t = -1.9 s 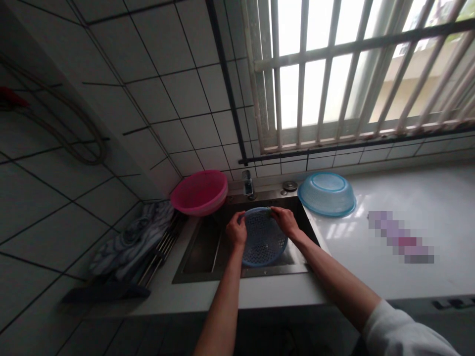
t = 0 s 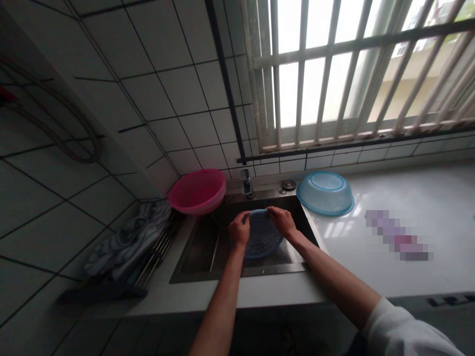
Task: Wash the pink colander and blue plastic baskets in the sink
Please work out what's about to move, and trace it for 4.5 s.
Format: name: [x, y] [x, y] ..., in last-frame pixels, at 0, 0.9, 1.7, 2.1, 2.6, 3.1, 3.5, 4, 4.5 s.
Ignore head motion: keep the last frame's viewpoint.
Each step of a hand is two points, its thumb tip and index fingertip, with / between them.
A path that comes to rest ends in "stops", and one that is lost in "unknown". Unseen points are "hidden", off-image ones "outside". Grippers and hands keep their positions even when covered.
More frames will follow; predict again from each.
blue perforated plastic basket: [262, 234] [263, 233] [264, 239] [263, 233] [256, 226] [264, 234] [265, 236] [265, 241] [264, 237]
left hand: [250, 217]/[252, 212] [243, 215]/[244, 211] [253, 217]/[256, 212] [245, 215]/[247, 210] [231, 216]/[230, 213] [251, 217]/[247, 209] [254, 218]/[253, 214] [253, 218]/[256, 213] [250, 216]/[252, 212]
right hand: [270, 214]/[265, 211] [274, 211]/[269, 207] [268, 215]/[263, 211] [274, 211]/[269, 206] [277, 211]/[274, 206] [276, 211]/[271, 206] [274, 213]/[267, 209] [267, 216]/[259, 211] [267, 215]/[261, 210]

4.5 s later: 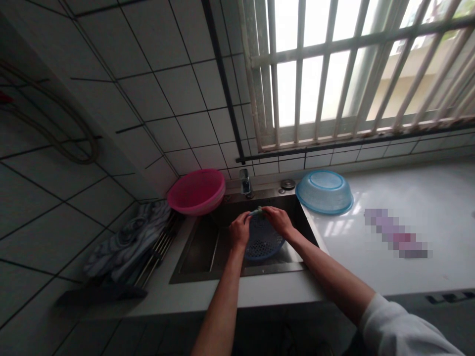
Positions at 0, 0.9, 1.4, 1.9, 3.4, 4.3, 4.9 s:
small green scouring sponge: [261, 211] [261, 210] [262, 212] [269, 210] [270, 211] [259, 212] [272, 210]

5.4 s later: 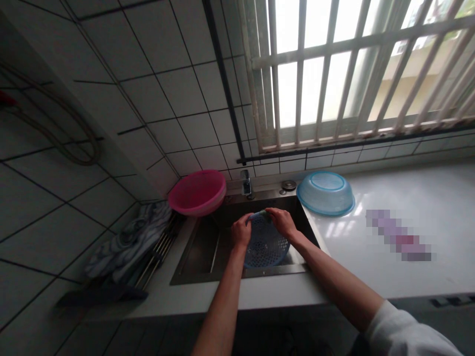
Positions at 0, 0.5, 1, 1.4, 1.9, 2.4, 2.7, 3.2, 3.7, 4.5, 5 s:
left hand: [252, 219]/[255, 213] [247, 217]/[248, 213] [248, 218]/[250, 214] [246, 216]/[247, 212] [245, 216]/[245, 213] [243, 216]/[243, 213] [253, 221]/[257, 216] [253, 220]/[256, 216] [252, 219]/[255, 215] stops

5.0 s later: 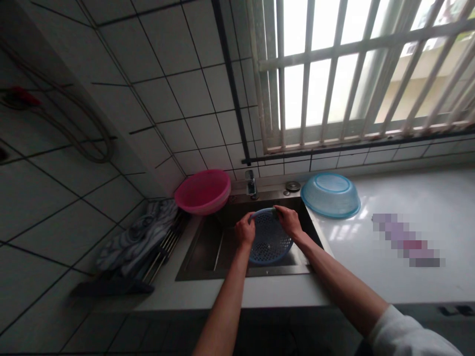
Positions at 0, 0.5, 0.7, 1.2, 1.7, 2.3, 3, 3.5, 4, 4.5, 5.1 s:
small green scouring sponge: [275, 212] [270, 211] [266, 214] [270, 212] [272, 212] [275, 209] [264, 214] [289, 201] [272, 215] [274, 213] [272, 210]
left hand: [253, 217]/[256, 214] [254, 217]/[256, 214] [252, 219]/[255, 215] [252, 218]/[253, 214] [251, 217]/[253, 214] [245, 215]/[246, 212] [254, 218]/[257, 214] [252, 218]/[254, 214] [252, 219]/[254, 215] [245, 217]/[246, 212] [251, 218]/[253, 213]
right hand: [278, 212]/[272, 207] [273, 214]/[266, 209] [272, 216]/[264, 211] [272, 215]/[266, 211] [273, 213]/[267, 209] [276, 211]/[270, 206] [271, 216]/[264, 211] [286, 201]/[286, 202] [273, 218]/[269, 211] [276, 214]/[272, 210] [273, 214]/[267, 209]

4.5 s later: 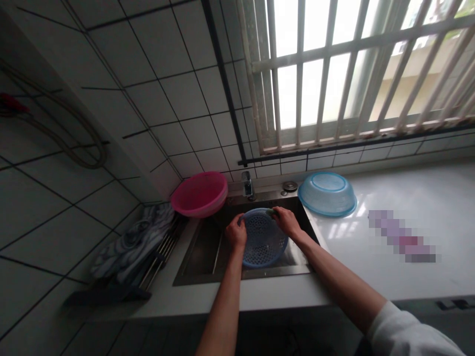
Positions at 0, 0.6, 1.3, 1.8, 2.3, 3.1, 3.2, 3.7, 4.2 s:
small green scouring sponge: [272, 214] [270, 211] [265, 214] [278, 209] [261, 216] [267, 212] [277, 210] [279, 211] [274, 216]
left hand: [243, 219]/[243, 214] [249, 219]/[251, 215] [250, 220]/[253, 216] [248, 221]/[244, 209] [256, 221]/[261, 216] [250, 219]/[252, 214] [241, 217]/[241, 213] [240, 222]/[239, 213] [250, 222]/[256, 215]
right hand: [274, 215]/[270, 211] [271, 215]/[265, 210] [268, 217]/[262, 213] [279, 213]/[273, 208] [267, 220]/[259, 216] [271, 215]/[266, 211] [277, 211]/[275, 207] [280, 213]/[278, 208] [274, 219]/[269, 214]

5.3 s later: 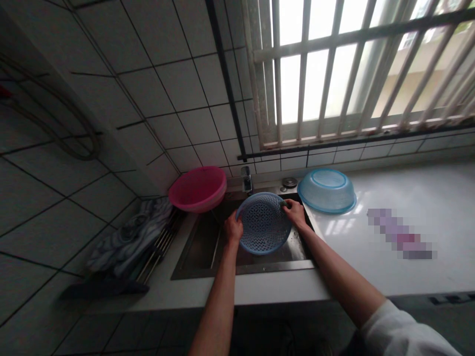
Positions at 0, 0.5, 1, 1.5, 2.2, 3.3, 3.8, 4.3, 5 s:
blue perforated plastic basket: [263, 223] [267, 236] [266, 242] [260, 222] [263, 230] [261, 232] [266, 236] [262, 229] [257, 222]
small green scouring sponge: [284, 205] [276, 210] [260, 215] [282, 204] [275, 206] [277, 208] [272, 210] [276, 207] [279, 205]
left hand: [240, 216]/[243, 210] [248, 221]/[254, 216] [250, 226]/[260, 214] [237, 216]/[237, 209] [244, 214]/[245, 210] [239, 213]/[239, 212] [249, 215]/[249, 212] [243, 215]/[239, 205] [235, 214]/[233, 210]
right hand: [284, 206]/[282, 202] [277, 213]/[272, 207] [264, 221]/[256, 218] [281, 206]/[279, 202] [275, 208]/[272, 203] [277, 211]/[276, 206] [273, 212]/[270, 208] [278, 210]/[274, 206] [281, 207]/[279, 203]

